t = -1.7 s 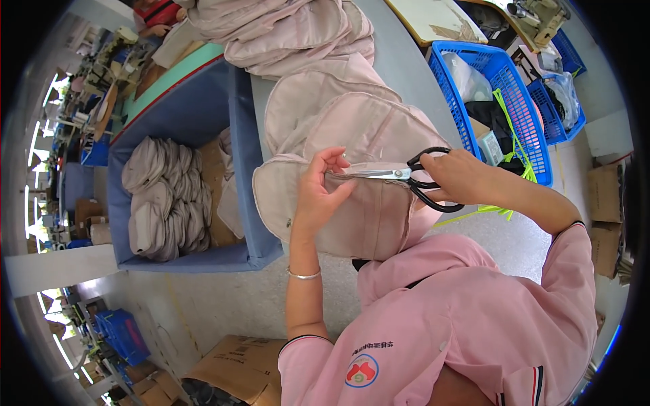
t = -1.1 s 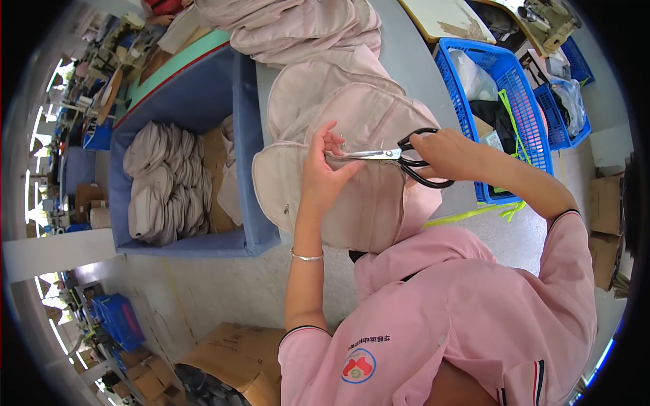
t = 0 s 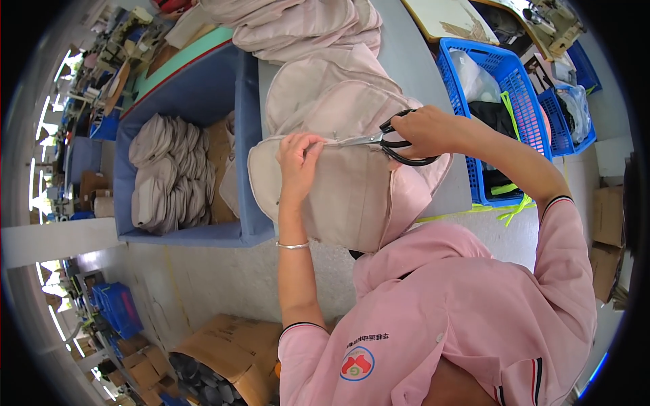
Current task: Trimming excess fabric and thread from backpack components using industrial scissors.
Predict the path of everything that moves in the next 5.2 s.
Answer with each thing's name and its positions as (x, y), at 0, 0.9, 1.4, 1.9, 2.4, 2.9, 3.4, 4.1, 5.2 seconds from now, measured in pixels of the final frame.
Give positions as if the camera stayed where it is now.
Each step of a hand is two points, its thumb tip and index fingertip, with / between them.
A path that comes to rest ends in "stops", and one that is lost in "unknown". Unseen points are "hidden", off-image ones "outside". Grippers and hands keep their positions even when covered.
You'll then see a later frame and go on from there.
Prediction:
black-handled scissors: (378, 139) (366, 145) (370, 137) (316, 132) (423, 142) (442, 85) (405, 91) (415, 144) (410, 139)
pale pink backpack panel: (330, 191) (323, 191) (324, 188) (323, 189) (297, 134) (401, 164) (361, 170) (347, 160) (343, 147)
left hand: (321, 145)/(322, 143) (320, 146)/(321, 139) (303, 180)/(297, 175) (343, 249)/(344, 242) (187, 220)/(190, 209) (344, 91)/(347, 87) (342, 127)/(343, 120) (326, 127)/(328, 122) (335, 116)/(331, 116)
right hand: (393, 162)/(411, 135) (374, 177)/(402, 147) (371, 160)/(397, 145) (324, 147)/(333, 135) (416, 161)/(420, 149) (438, 122)/(454, 103) (390, 136)/(398, 125) (429, 163)/(435, 137) (421, 158)/(435, 137)

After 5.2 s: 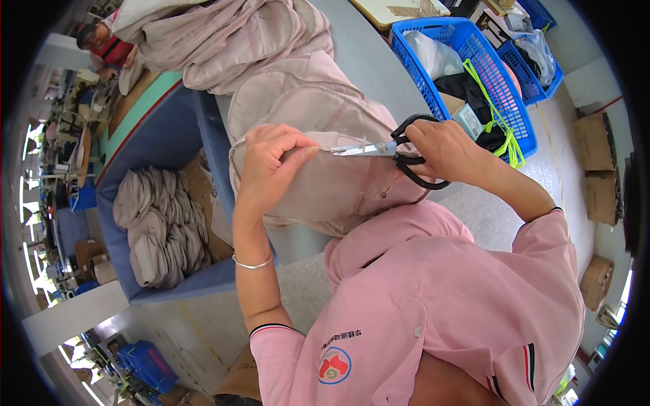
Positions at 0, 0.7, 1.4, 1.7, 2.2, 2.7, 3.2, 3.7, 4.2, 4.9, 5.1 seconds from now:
black-handled scissors: (391, 149) (387, 148) (374, 142) (371, 140) (391, 129) (381, 128) (384, 104) (406, 104) (436, 164) (424, 133) (453, 105)
pale pink backpack panel: (330, 181) (311, 190) (302, 194) (309, 186) (316, 179) (328, 173) (330, 158) (326, 164) (335, 271) (329, 158) (264, 15)
left hand: (313, 152)/(309, 151) (288, 150)/(282, 149) (290, 153)/(284, 152) (272, 150)/(267, 139) (261, 134)/(267, 127) (267, 126)/(277, 122) (276, 223)/(283, 218) (289, 207)/(292, 206) (209, 177)/(220, 168) (280, 183)/(276, 178) (216, 84)/(220, 78)
right hand: (407, 165)/(416, 141) (405, 164)/(412, 141) (386, 157)/(400, 136) (382, 158)/(396, 135) (392, 154)/(409, 134) (391, 149)/(399, 123) (381, 121)/(399, 110) (395, 120)/(412, 115) (419, 178)/(421, 164) (400, 158)/(415, 149) (427, 115)/(429, 120)

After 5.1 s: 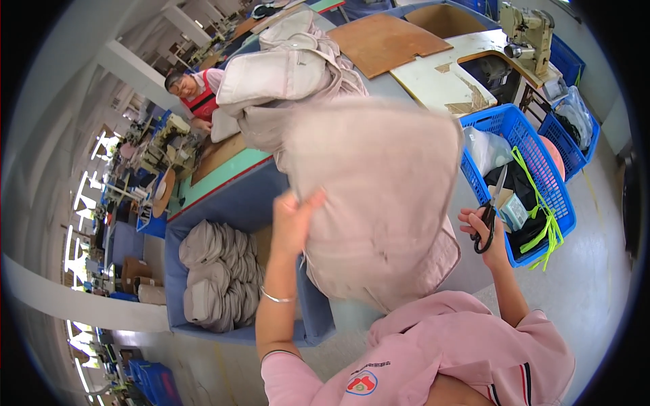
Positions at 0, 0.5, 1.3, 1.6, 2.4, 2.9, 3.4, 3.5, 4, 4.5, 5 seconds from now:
black-handled scissors: (492, 206) (459, 255) (443, 227) (435, 229) (440, 228) (445, 234) (399, 251) (398, 246) (412, 233) (435, 239) (427, 245)
pale pink backpack panel: (371, 198) (264, 46) (280, 88) (280, 88) (280, 88) (280, 88) (280, 88) (280, 88) hidden hidden hidden
pale pink backpack panel: (381, 215) (381, 215) (381, 215) (385, 244) (418, 285) (414, 309) (392, 330) (389, 325) (389, 303) (384, 305) (380, 304)
pale pink backpack panel: (338, 203) (338, 203) (338, 203) (341, 200) (363, 224) (371, 240) stops
left hand: (318, 190)/(319, 184) (239, 72)/(238, 82) (319, 209)/(310, 206) (320, 241)/(320, 246) (329, 299)/(319, 299) (368, 269)/(362, 267) (361, 273)/(348, 270) (360, 274)/(350, 271) (375, 268)/(371, 264) (365, 269)/(364, 265) (367, 273)/(365, 268)
right hand: (471, 217)/(473, 221) (448, 260)/(454, 259) (440, 235)/(446, 226) (436, 240)/(443, 235) (441, 243)/(446, 230) (441, 254)/(450, 234) (400, 270)/(409, 252) (397, 265)/(403, 253) (413, 256)/(418, 240) (450, 250)/(447, 225) (443, 256)/(438, 228)

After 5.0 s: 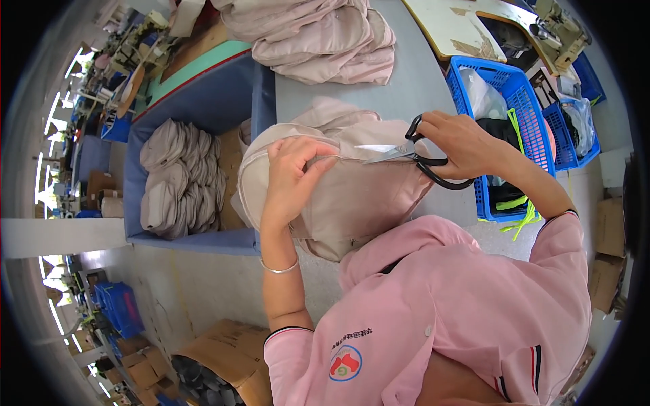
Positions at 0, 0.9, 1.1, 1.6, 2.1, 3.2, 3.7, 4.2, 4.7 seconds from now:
black-handled scissors: (408, 150) (393, 160) (397, 160) (403, 157) (400, 151) (434, 178) (425, 147) (411, 153) (411, 152)
pale pink backpack panel: (345, 195) (345, 194) (344, 195) (347, 191) (348, 192) (351, 182) (367, 177) (360, 185) (359, 186)
left hand: (332, 163)/(331, 158) (337, 161)/(337, 157) (335, 162)/(336, 158) (310, 160)/(310, 153) (318, 160)/(318, 150) (303, 143)/(287, 123) (337, 130)/(332, 125) (337, 136)/(336, 131) (338, 136)/(338, 134)
right hand: (424, 168)/(425, 135) (411, 179)/(418, 150) (410, 181)/(419, 152) (418, 177)/(424, 152) (414, 174)/(422, 150) (443, 182)/(438, 166) (429, 178)/(441, 141) (414, 186)/(436, 154) (415, 185)/(437, 154)

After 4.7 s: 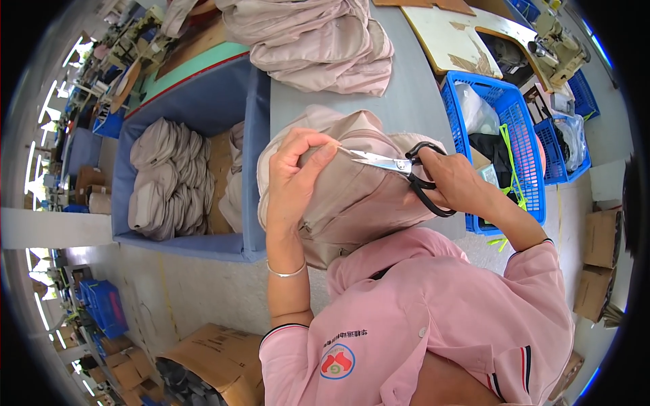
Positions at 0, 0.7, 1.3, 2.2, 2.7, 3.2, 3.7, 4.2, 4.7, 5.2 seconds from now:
black-handled scissors: (404, 166) (404, 148) (394, 130) (472, 133) (377, 147) (403, 167) (387, 179) (383, 182) (389, 175) (389, 167)
pale pink backpack panel: (350, 198) (359, 187) (353, 187) (317, 188) (342, 214) (340, 215) (336, 219) (335, 218) stops
left hand: (334, 149)/(333, 146) (324, 140)/(324, 132) (323, 233)/(321, 234) (278, 171)/(274, 169) (311, 178)/(306, 173) (304, 178)/(301, 175) (303, 182)/(301, 178) (307, 184)/(306, 180) (297, 186)/(296, 178) (275, 177)/(277, 169)
right hand: (406, 199)/(429, 169) (402, 176)/(419, 158) (392, 157)/(392, 146) (435, 145)/(444, 124) (375, 179)/(376, 165) (419, 180)/(423, 153) (402, 190)/(410, 169) (393, 198)/(405, 170) (394, 197)/(410, 176) (395, 187)/(409, 164)

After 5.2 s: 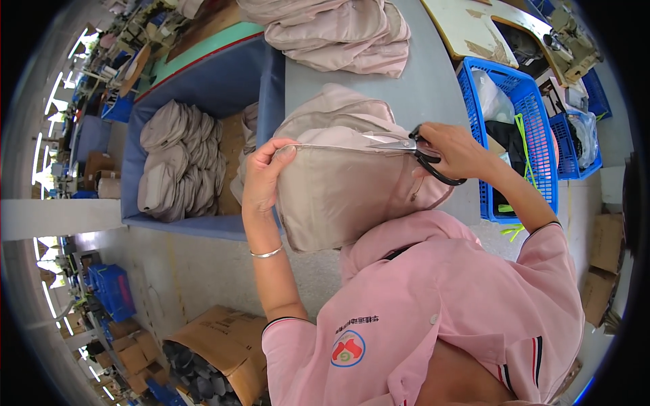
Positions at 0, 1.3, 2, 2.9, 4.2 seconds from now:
black-handled scissors: (410, 145) (409, 146) (406, 113) (451, 116) (470, 106)
pale pink backpack panel: (350, 193) (360, 184) (381, 181) (346, 184) outside
left hand: (294, 151)/(296, 143) (303, 136)/(312, 132) (354, 131)/(355, 120) (266, 156)/(270, 155) outside
right hand: (416, 166)/(430, 144) (407, 170)/(423, 154) (415, 140)/(427, 99) (442, 131)/(450, 139) (453, 115)/(457, 111)

